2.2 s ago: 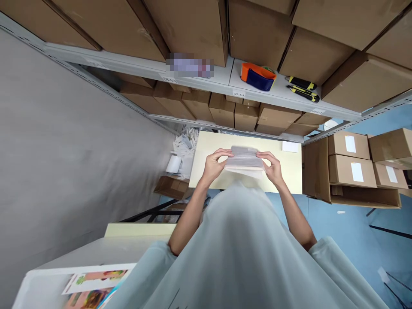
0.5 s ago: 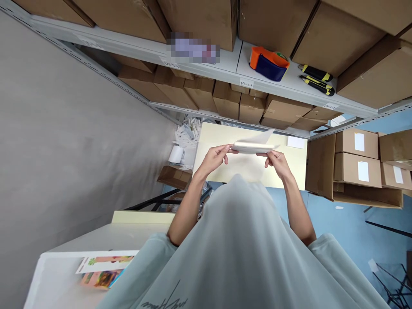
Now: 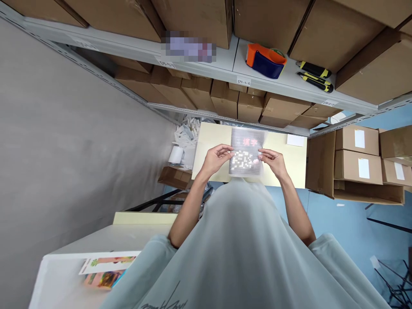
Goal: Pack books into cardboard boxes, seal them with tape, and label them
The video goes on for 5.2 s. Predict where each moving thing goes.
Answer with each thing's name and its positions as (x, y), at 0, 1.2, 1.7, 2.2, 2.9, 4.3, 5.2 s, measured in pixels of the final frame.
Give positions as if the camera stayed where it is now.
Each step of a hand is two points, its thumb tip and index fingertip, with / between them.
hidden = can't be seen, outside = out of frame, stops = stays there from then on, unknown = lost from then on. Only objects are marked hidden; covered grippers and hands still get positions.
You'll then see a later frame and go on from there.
dark book in translucent plastic sleeve: (246, 153) (247, 155) (210, 145) (209, 137) stops
left hand: (236, 154)/(232, 150) (237, 166)/(240, 159) (199, 148)/(199, 143) (201, 147)/(203, 140) (157, 229)/(166, 222) unknown
right hand: (258, 156)/(258, 151) (244, 154)/(245, 154) (215, 144)/(218, 145) unknown

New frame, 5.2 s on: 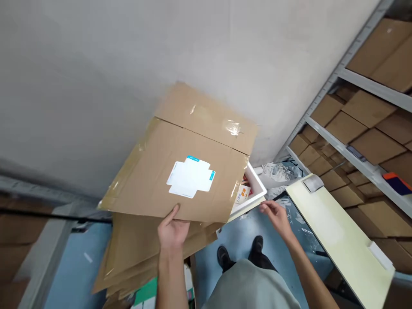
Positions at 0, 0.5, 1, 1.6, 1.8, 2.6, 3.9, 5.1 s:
brown cardboard box with white labels: (183, 159) (348, 193) (398, 211) (390, 202) (398, 199) outside (411, 203) (391, 208)
left hand: (179, 205)/(176, 199) (304, 186)/(299, 183) (345, 186)/(342, 184) (349, 186)/(349, 189) (354, 182)/(352, 186) (376, 188)/(370, 187) (357, 192)/(354, 190) (357, 201)/(354, 195)
right hand: (263, 205)/(261, 206) (385, 224)/(384, 221) outside/(409, 263) (393, 237)/(388, 240) (406, 237)/(391, 237) outside outside (397, 234)/(391, 234)

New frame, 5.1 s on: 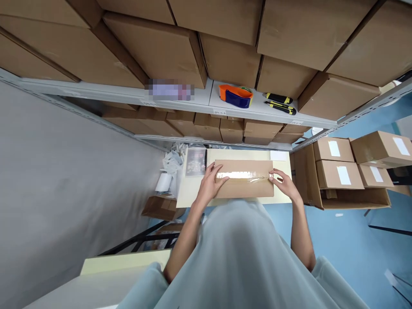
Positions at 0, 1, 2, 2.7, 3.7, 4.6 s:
brown cardboard box with white labels: (244, 179) (237, 180) (228, 175) stops
orange and blue tape dispenser: (236, 96) (236, 96) (229, 95) (249, 157) (252, 182) (245, 196)
left hand: (227, 176)/(222, 166) (216, 176)/(219, 167) (228, 117)/(230, 111) (234, 178)/(237, 176) (207, 202)/(219, 198) (204, 212)/(211, 213)
right hand: (269, 178)/(268, 175) (266, 175)/(265, 173) (234, 105)/(233, 96) (237, 176)/(232, 166) (254, 188)/(255, 194) (249, 197)/(250, 206)

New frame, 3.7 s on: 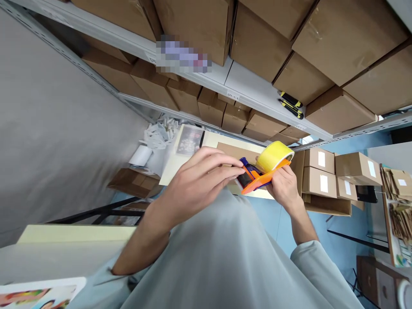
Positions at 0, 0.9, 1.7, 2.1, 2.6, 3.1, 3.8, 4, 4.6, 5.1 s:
brown cardboard box with white labels: (238, 155) (238, 155) (238, 155) (238, 155) (213, 150) (214, 154) (228, 162) (232, 163) (251, 165) (253, 165)
orange and blue tape dispenser: (264, 170) (252, 183) (253, 180) (260, 176) (256, 166) (250, 167) (249, 168) (249, 169) (269, 172) (296, 177)
left hand: (235, 175)/(248, 174) (223, 186)/(229, 189) (221, 170)/(219, 174) (200, 161)/(199, 168) (205, 157)/(204, 164) (206, 155)/(202, 160) (211, 159)/(209, 159) (214, 159)/(213, 160) (217, 159)/(216, 158) (214, 160)/(210, 157)
right hand: (265, 176)/(263, 181) (256, 184)/(254, 192) (248, 186)/(260, 185) (253, 177)/(267, 180) (250, 167)/(261, 172) (245, 170)/(256, 174) (243, 171)/(256, 176) (244, 172)/(257, 177) (271, 176)/(279, 184) (302, 179)/(307, 185)

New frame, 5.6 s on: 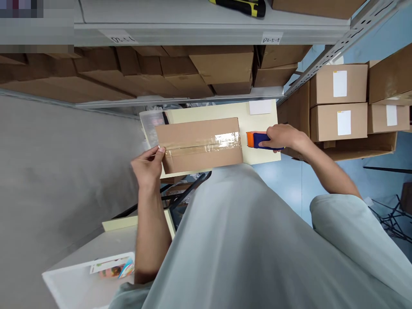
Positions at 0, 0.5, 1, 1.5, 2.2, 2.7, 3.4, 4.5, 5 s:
brown cardboard box with white labels: (200, 144) (202, 145) (198, 147) (198, 147) (198, 147) (200, 146) (206, 144) (206, 144) (215, 136)
orange and blue tape dispenser: (263, 140) (261, 142) (219, 70) outside outside stops
left hand: (163, 149)/(160, 146) (162, 148)/(156, 142) (180, 118)/(181, 84) (69, 18)/outside (136, 153)/(131, 139) (171, 146)/(155, 136) (169, 143)/(170, 142) (159, 144)/(175, 137) (110, 149)/(137, 122)
right hand: (257, 148)/(270, 147) (257, 147)/(264, 149) (202, 86)/(223, 82) outside (192, 89)/(202, 67) (221, 146)/(238, 130) (229, 137)/(232, 130) (229, 138)/(230, 132) (256, 136)/(252, 127)

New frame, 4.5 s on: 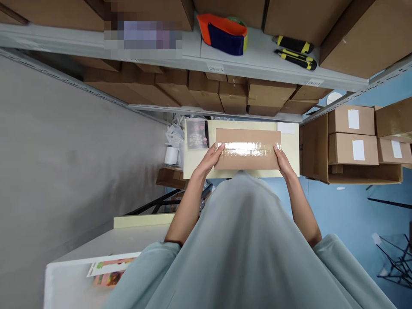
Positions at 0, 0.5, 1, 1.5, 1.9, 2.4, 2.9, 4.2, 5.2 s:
dark book in translucent plastic sleeve: (197, 134) (197, 134) (197, 134) (197, 134) (197, 134) (197, 134) (197, 134) (198, 136) (171, 114)
brown cardboard box with white labels: (248, 149) (274, 140) (243, 135) (243, 146) (243, 147) (249, 131) (251, 145) stops
left hand: (225, 143)/(226, 141) (230, 135)/(234, 122) (215, 152)/(217, 152) (210, 149)/(219, 155) (212, 136)/(221, 141) (204, 138)/(216, 137) (207, 150)/(216, 150) (206, 149)/(202, 139) (165, 110)/(150, 88)
right hand: (276, 145)/(270, 142) (313, 142)/(300, 137) (267, 160)/(269, 151) (265, 163)/(267, 156) (269, 142)/(264, 144) (294, 144)/(279, 144) (282, 145)/(280, 146) (205, 131)/(206, 134) (171, 110)/(167, 110)

